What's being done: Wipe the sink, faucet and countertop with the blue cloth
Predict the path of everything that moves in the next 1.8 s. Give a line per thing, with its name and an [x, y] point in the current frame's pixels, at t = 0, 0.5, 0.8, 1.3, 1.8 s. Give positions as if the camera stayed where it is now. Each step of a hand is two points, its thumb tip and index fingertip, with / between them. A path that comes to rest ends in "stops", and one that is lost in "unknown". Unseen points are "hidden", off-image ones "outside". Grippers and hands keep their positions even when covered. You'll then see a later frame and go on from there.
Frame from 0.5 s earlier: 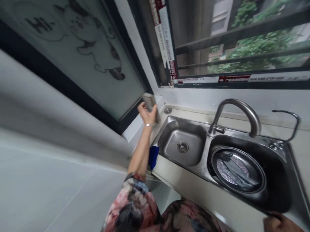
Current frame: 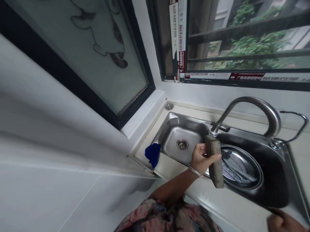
gray rectangular whetstone: [215, 161] [237, 199] [257, 231] outside outside

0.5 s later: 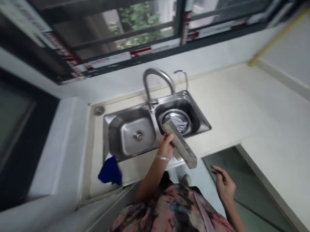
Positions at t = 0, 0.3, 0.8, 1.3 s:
gray rectangular whetstone: [184, 152] [200, 161] [236, 179] outside
right hand: [218, 175]/[214, 169] [226, 181]/[219, 176] [246, 197]/[230, 192] outside

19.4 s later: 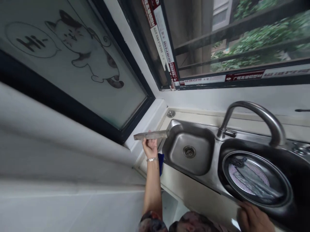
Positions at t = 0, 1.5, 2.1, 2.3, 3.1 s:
gray rectangular whetstone: [152, 135] [173, 178] [175, 178] [173, 180] [155, 178]
left hand: [145, 136]/[146, 134] [163, 169]/[170, 161] [168, 170]/[177, 163] [167, 170]/[175, 163] [152, 179]/[150, 164]

